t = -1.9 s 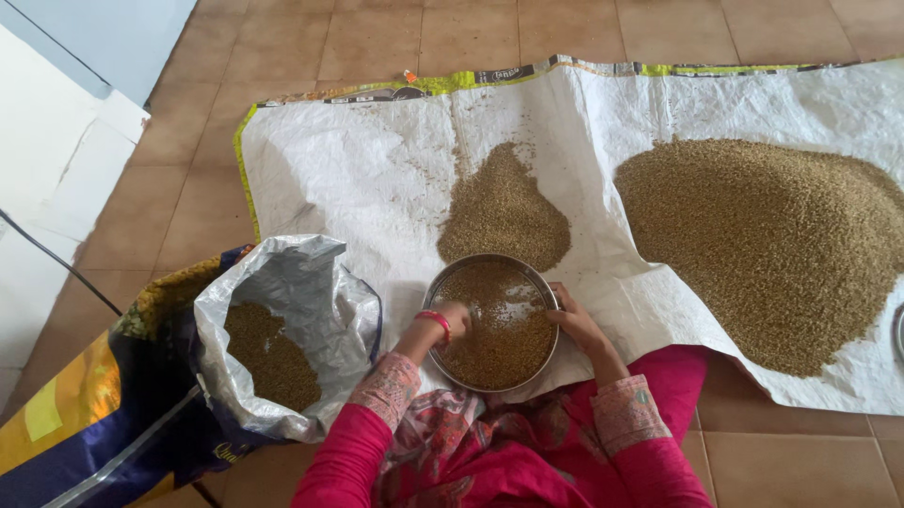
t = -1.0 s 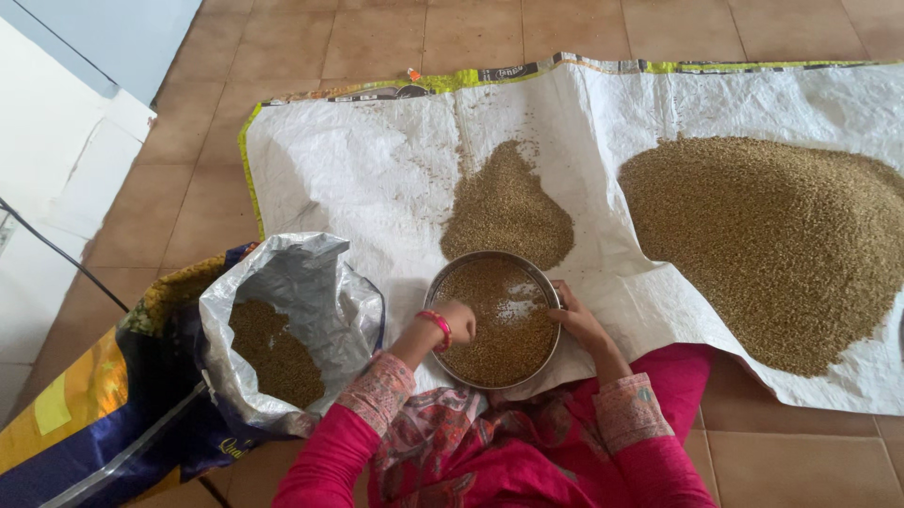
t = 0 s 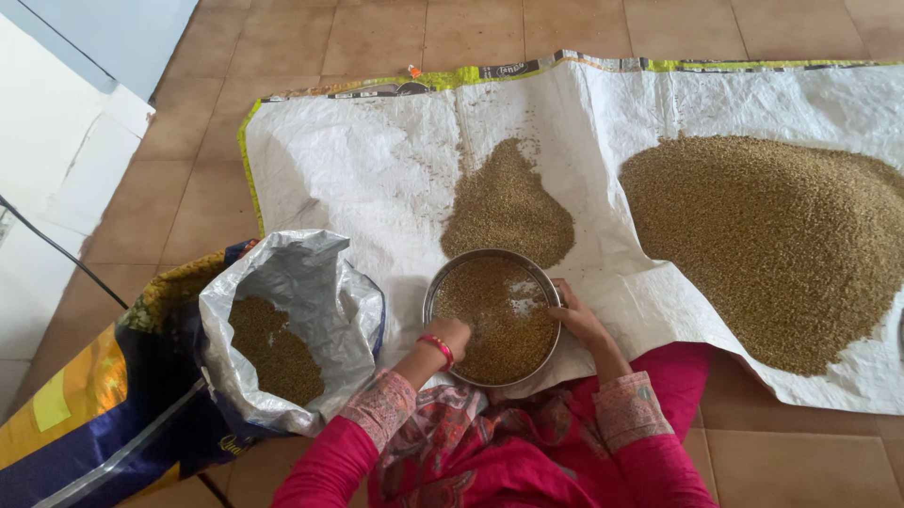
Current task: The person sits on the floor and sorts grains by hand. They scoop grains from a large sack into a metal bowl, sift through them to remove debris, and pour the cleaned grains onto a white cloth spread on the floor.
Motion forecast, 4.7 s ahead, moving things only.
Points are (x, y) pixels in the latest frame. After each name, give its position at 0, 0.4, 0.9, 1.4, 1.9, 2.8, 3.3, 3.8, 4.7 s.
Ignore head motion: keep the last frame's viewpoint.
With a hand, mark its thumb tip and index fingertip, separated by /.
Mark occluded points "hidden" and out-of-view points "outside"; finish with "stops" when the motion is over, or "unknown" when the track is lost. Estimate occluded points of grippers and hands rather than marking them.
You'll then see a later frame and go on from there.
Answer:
left hand: (457, 352)/(456, 345) (475, 325)/(466, 330) (473, 318)/(463, 324) (396, 202)/(368, 163) (494, 309)/(493, 294) (475, 299)/(483, 290) (458, 300)/(461, 295) stops

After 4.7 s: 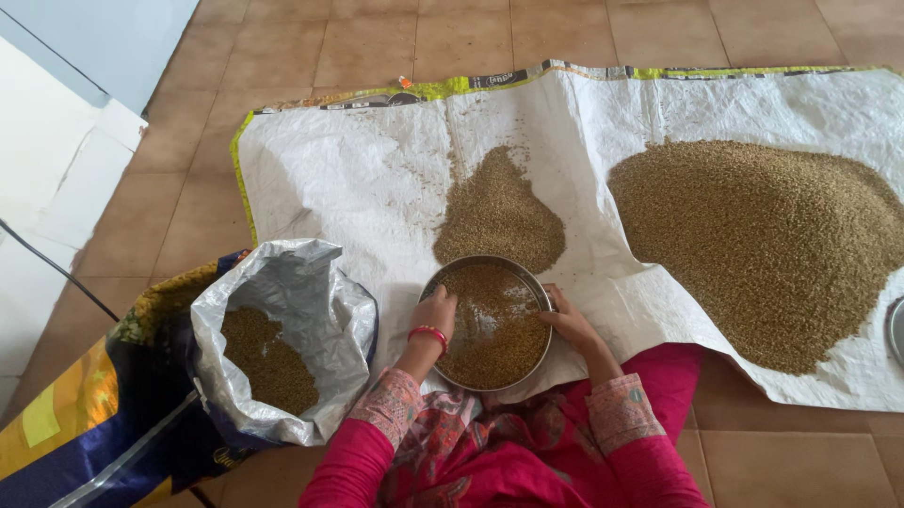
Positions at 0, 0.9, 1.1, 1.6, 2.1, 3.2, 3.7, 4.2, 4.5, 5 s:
left hand: (448, 305)/(449, 306) (464, 308)/(467, 306) (461, 304)/(463, 302) (454, 301)/(455, 301) (453, 322)/(455, 324) (453, 295)/(452, 290) (450, 295)/(442, 291) (455, 292)/(446, 292) (393, 210)/(348, 180) (460, 365)/(462, 363)

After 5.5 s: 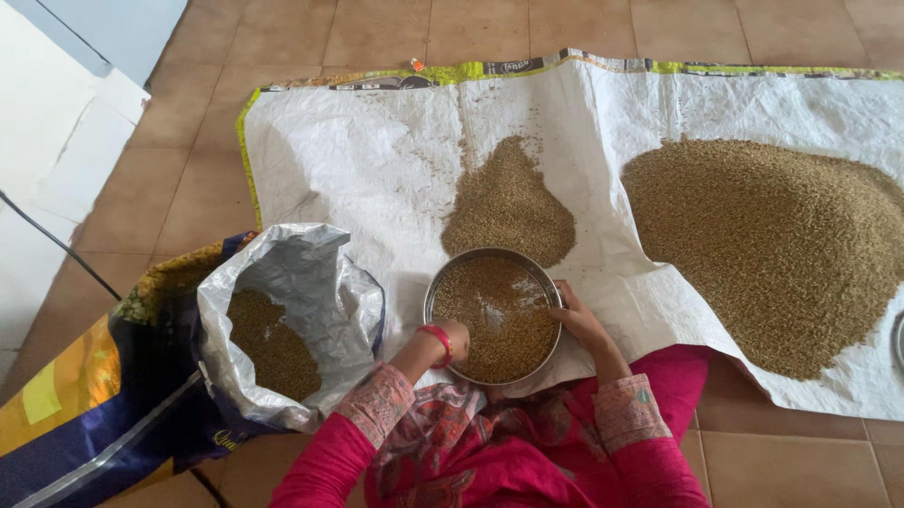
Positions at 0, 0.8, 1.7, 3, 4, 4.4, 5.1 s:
left hand: (458, 352)/(460, 352) (467, 317)/(483, 310) (511, 338)/(526, 331) (532, 336)/(543, 322) (499, 278)/(498, 255) (529, 303)/(537, 289) (503, 300)/(503, 294)

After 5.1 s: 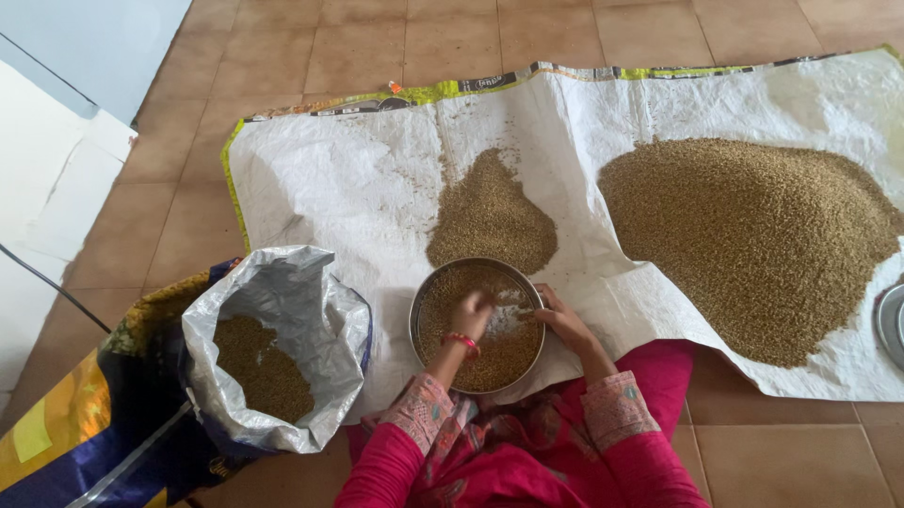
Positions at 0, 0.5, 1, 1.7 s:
left hand: (492, 306)/(492, 300) (478, 322)/(478, 320) (473, 341)/(470, 350) (444, 356)/(442, 345)

